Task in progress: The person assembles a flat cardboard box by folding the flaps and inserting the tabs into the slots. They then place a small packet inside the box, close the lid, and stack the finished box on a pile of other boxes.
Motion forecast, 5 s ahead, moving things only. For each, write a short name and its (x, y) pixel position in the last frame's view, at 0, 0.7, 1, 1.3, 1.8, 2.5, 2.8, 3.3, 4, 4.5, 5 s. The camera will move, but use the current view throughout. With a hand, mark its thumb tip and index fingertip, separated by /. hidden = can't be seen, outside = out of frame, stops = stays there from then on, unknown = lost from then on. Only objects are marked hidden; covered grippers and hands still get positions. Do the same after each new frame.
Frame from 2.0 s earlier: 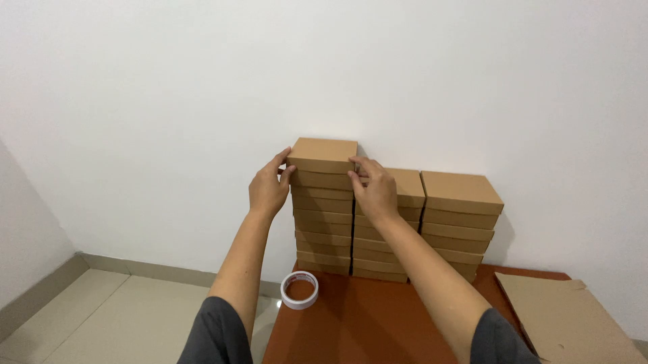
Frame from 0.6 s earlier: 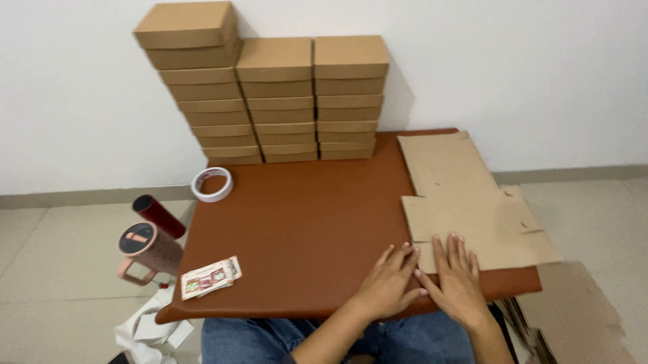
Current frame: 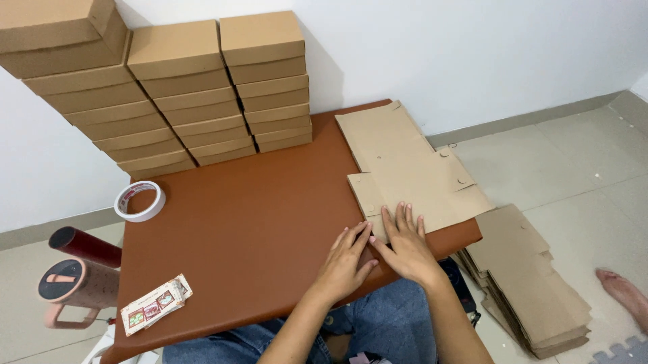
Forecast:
foldable cardboard box blank: (410, 172) (413, 174) (415, 173) (414, 173) (409, 167) (413, 150) (446, 103) (403, 160) (281, 238) (282, 234) (285, 232)
left hand: (377, 262)/(371, 224) (376, 263)/(376, 230) (379, 259)/(380, 232) (382, 259)/(388, 238) (388, 251)/(386, 235) (400, 199)/(386, 172) (402, 194)/(387, 168) (360, 228)/(338, 187) (255, 306)/(255, 302) (248, 285)/(250, 273) (229, 296)/(234, 261)
right hand: (372, 237)/(385, 206) (383, 224)/(388, 212) (403, 224)/(410, 234) (418, 206)/(417, 208) (432, 193)/(436, 210) (449, 191)/(428, 166) (491, 176)/(485, 153) (443, 243)/(413, 215) (323, 294)/(322, 283) (329, 275)/(320, 254) (232, 333)/(225, 284)

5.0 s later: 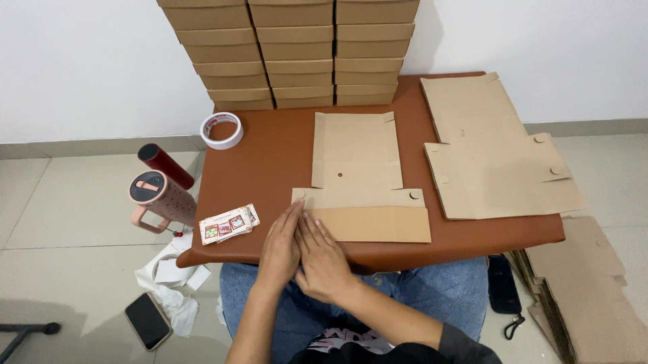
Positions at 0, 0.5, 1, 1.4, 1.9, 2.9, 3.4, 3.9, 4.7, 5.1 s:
foldable cardboard box blank: (358, 185) (357, 187) (353, 191) (350, 184) (348, 180) (357, 158) (355, 216) (346, 186) (341, 189) (348, 188)
left hand: (292, 233)/(302, 203) (337, 270)/(323, 205) (295, 230)/(301, 227) (299, 196)/(287, 186) (303, 199)/(284, 170) (312, 171)/(307, 155) (306, 228)/(315, 221) (313, 195)/(300, 186) (315, 182)/(299, 142) (316, 175)/(319, 149)
right hand: (291, 266)/(291, 221) (381, 264)/(383, 212) (420, 227)/(411, 218) (401, 194)/(419, 165) (334, 211)/(340, 181) (390, 163)/(403, 165) (396, 222)/(382, 205) (388, 189)/(387, 165) (366, 180)/(359, 166) (365, 178)/(364, 147)

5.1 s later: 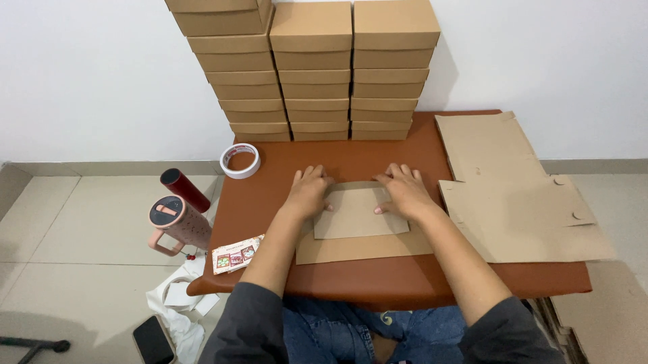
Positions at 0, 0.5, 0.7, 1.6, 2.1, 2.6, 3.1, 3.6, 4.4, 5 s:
foldable cardboard box blank: (359, 222) (358, 227) (365, 224) (352, 205) (324, 203) (330, 203) (330, 204) (328, 196) (327, 195) (358, 211)
left hand: (328, 207)/(332, 182) (323, 210)/(314, 182) (320, 213)/(310, 177) (297, 178)/(296, 175) (228, 210)/(223, 206) (381, 256)/(383, 235) (387, 266)/(385, 237) (339, 221)/(342, 204) (337, 214)/(332, 197) (337, 226)/(339, 211)
right hand: (377, 213)/(377, 182) (359, 218)/(345, 197) (335, 217)/(321, 197) (347, 265)/(342, 230) (399, 243)/(391, 244) (404, 227)/(414, 207) (395, 253)/(385, 239) (391, 249)/(385, 233) (350, 237)/(348, 228) (386, 275)/(389, 269)

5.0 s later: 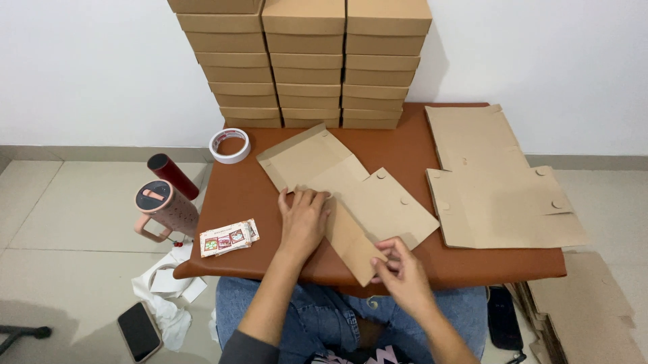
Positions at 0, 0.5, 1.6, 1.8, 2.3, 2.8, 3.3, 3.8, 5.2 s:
foldable cardboard box blank: (346, 197) (323, 197) (314, 192) (313, 193) (308, 191) (311, 192) (308, 194) (333, 188) (333, 181)
left hand: (325, 212)/(327, 197) (354, 264)/(335, 227) (347, 260)/(344, 228) (349, 258)/(336, 217) (352, 262)/(335, 219) (353, 258)/(336, 218) (262, 207)/(283, 178) (328, 214)/(329, 205) (269, 189)/(268, 167)
right hand: (372, 259)/(375, 254) (391, 246)/(414, 221) (357, 244)/(392, 199) (357, 238)/(384, 195) (337, 234)/(336, 209) (319, 191)/(320, 170) (341, 291)/(351, 233) (423, 183)/(414, 174) (280, 200)/(274, 188)

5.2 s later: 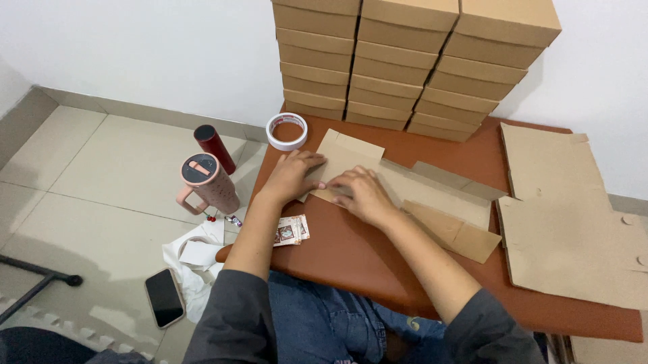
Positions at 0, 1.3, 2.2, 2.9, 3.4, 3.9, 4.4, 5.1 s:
foldable cardboard box blank: (395, 190) (390, 196) (399, 208) (393, 211) stops
left hand: (325, 186)/(326, 162) (325, 191)/(334, 153) (420, 254)/(441, 234) (428, 273)/(427, 276) (431, 275)/(422, 284) (431, 276)/(422, 287) (431, 279)/(425, 287) (433, 280)/(437, 283)
right hand: (335, 200)/(330, 186) (353, 170)/(356, 162) (462, 298)/(460, 293) (443, 271)/(440, 266) (441, 270)/(436, 268) (446, 272)/(435, 271) (444, 272)/(433, 272) (445, 272)/(436, 278)

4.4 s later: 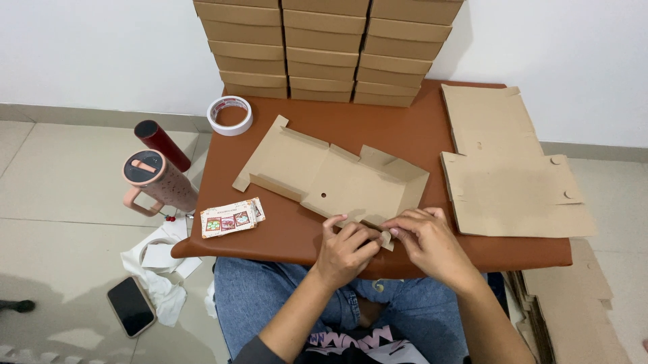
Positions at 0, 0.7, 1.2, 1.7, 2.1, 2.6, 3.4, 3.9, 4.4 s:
foldable cardboard box blank: (332, 182) (333, 180) (332, 181) (332, 181) (333, 182) (332, 181) (341, 183) (384, 183) (372, 181)
left hand: (380, 239)/(376, 247) (380, 239)/(385, 241) (379, 236)/(384, 235) (378, 240)/(385, 240) (380, 243)/(381, 247) (377, 237)/(374, 245) (382, 238)/(377, 241) (340, 229)/(350, 216) (365, 249)/(363, 245)
right hand: (390, 230)/(382, 232) (391, 229)/(384, 236) (388, 228)/(382, 232) (388, 231)/(383, 230) (386, 233)/(382, 233) (385, 234)/(383, 238) (417, 240)/(418, 212) (385, 262)/(383, 249) (391, 245)/(393, 248)

